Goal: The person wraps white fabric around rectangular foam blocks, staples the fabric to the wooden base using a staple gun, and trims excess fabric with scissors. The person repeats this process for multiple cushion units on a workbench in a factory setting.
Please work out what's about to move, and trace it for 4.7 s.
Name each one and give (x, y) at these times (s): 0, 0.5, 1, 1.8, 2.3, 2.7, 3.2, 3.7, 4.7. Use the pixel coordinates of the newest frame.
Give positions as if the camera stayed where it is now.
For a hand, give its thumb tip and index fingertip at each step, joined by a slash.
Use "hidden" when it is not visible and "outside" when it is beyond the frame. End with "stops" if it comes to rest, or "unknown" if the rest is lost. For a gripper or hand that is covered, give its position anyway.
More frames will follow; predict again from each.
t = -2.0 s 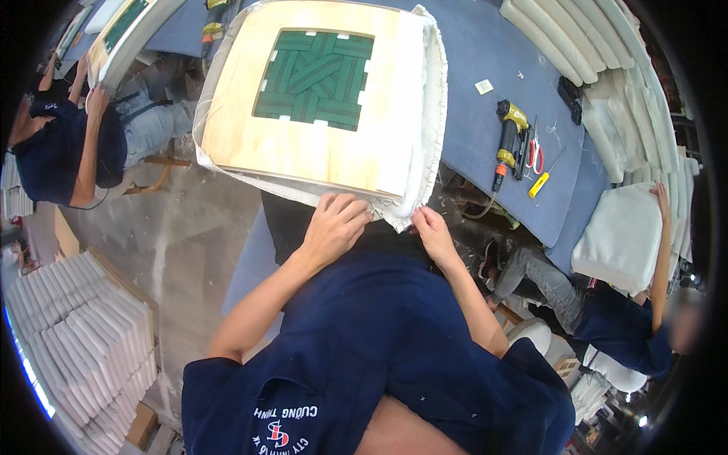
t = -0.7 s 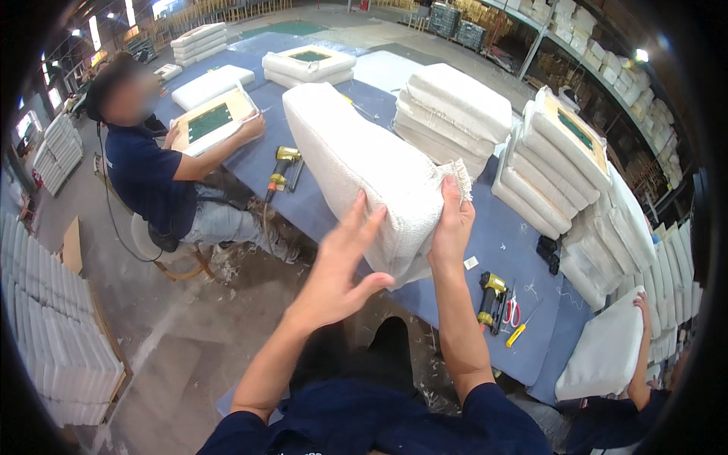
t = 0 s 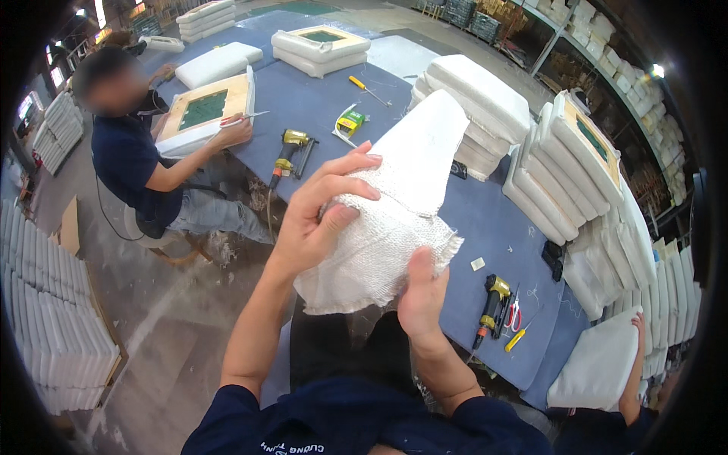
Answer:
white fabric seat cushion with wooden base: (389, 205) (370, 212) (369, 212) (354, 201) (333, 183) (320, 159) (308, 176) (308, 184) (321, 164)
yellow and black staple gun: (494, 305) (494, 305) (494, 305) (494, 305) (494, 305) (494, 305) (498, 296) (490, 258) (363, 242)
left hand: (359, 215)/(375, 193) (323, 257)/(319, 199) (319, 255)/(321, 206) (300, 250)/(298, 200) (315, 235)/(297, 186) (288, 195)/(278, 161) (250, 164)/(242, 137) (272, 179)/(251, 139) (295, 211)/(290, 155)
right hand: (413, 240)/(398, 221) (385, 265)/(390, 230) (357, 278)/(360, 248) (352, 269)/(354, 234) (332, 235)/(324, 202) (307, 227)/(298, 205) (489, 297)/(509, 287) (481, 263)/(493, 244) (352, 243)/(354, 224)

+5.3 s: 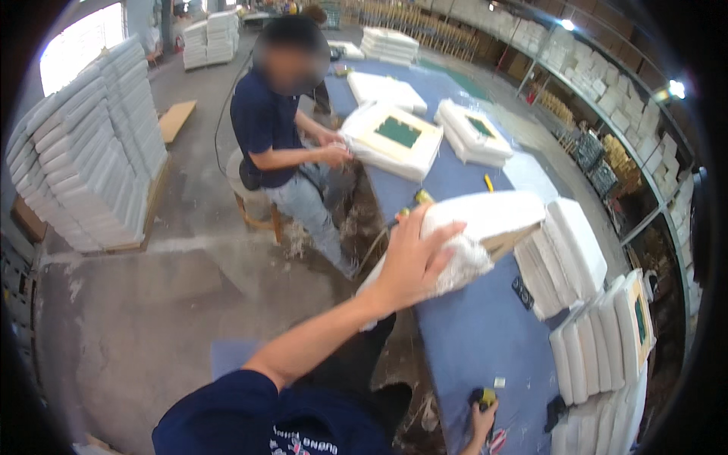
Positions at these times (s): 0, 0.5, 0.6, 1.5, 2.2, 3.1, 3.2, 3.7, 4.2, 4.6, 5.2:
white fabric seat cushion with wooden base: (466, 239) (454, 313) (458, 330) (488, 247) (470, 310) (498, 295) (495, 294) (472, 315) (487, 307) (487, 265) (451, 252)
yellow and black staple gun: (482, 407) (480, 422) stops
left hand: (446, 253)/(456, 222) (380, 289)/(381, 288) (373, 292)/(381, 292) (542, 250)/(609, 169) (475, 339)/(527, 326) (508, 305)/(502, 305) (501, 310)/(494, 308) (471, 365)/(465, 350) (503, 339)/(496, 335) (532, 319)/(545, 307) (553, 321)/(553, 317)
right hand: (472, 403)/(495, 393) (480, 336)/(514, 310) (485, 343)/(503, 323) (530, 345)/(530, 327) (517, 370)/(505, 356) (493, 337)/(500, 318) (491, 340)/(495, 321) (470, 377)/(472, 352) (479, 359)/(485, 341) (508, 327)/(510, 311) (444, 379)/(459, 371)

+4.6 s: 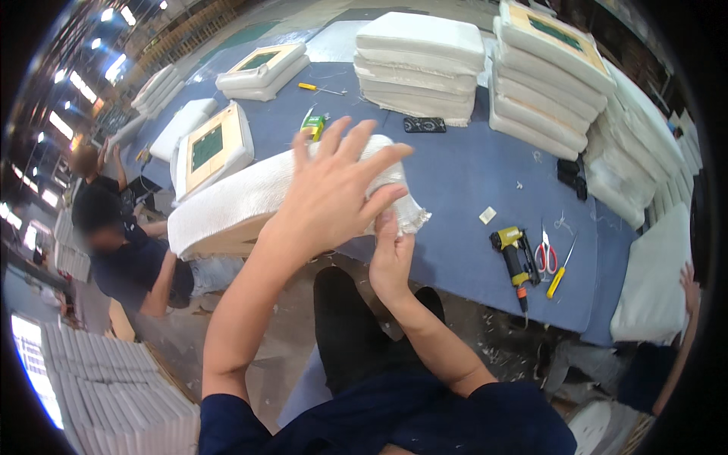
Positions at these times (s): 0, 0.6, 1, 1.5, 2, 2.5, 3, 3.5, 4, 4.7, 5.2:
white fabric seat cushion with wooden base: (290, 199) (299, 195) (305, 191) (303, 189) (287, 195) (285, 197) (284, 190) (296, 198) (303, 190) stops
yellow and black staple gun: (514, 258) (514, 258) (522, 251) (519, 250) (498, 243) (407, 250) (401, 230) (497, 248) (514, 272) (517, 263) (515, 263)
left hand: (398, 185)/(402, 155) (442, 147)/(442, 141) (445, 144)/(442, 137) (446, 144)/(447, 134) (421, 147)/(431, 130) (391, 162)/(411, 144) (385, 162)/(412, 145) (427, 146)/(426, 131) (440, 130)/(428, 110) (437, 136)/(422, 112) (452, 149)/(437, 123)
right hand: (394, 210)/(385, 189) (443, 265)/(448, 245) (520, 261)/(536, 240) (513, 255)/(525, 234) (499, 216)/(498, 206) (390, 228)/(390, 206) (380, 215)/(384, 208) (490, 247)/(501, 235) (493, 267)/(496, 258) (527, 267)/(532, 256) (523, 270)/(531, 258)

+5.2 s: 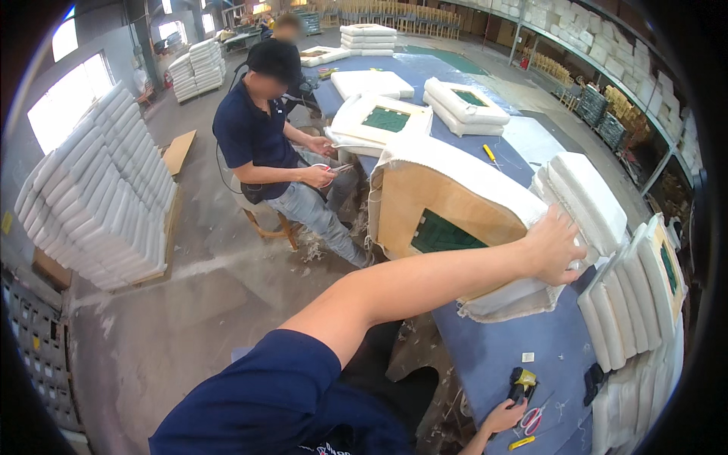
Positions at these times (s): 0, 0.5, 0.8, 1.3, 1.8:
white fabric seat cushion with wooden base: (464, 225) (440, 230) (506, 182) (516, 275) (495, 310)
left hand: (572, 278)/(574, 256) (551, 194)/(544, 164) (427, 69)/(430, 55) (441, 257)/(439, 225) (418, 248)/(428, 237)
right hand: (516, 404)/(527, 400) (527, 384)/(532, 379) (571, 361)/(576, 352) (537, 342)/(567, 331) (493, 372)/(529, 363)

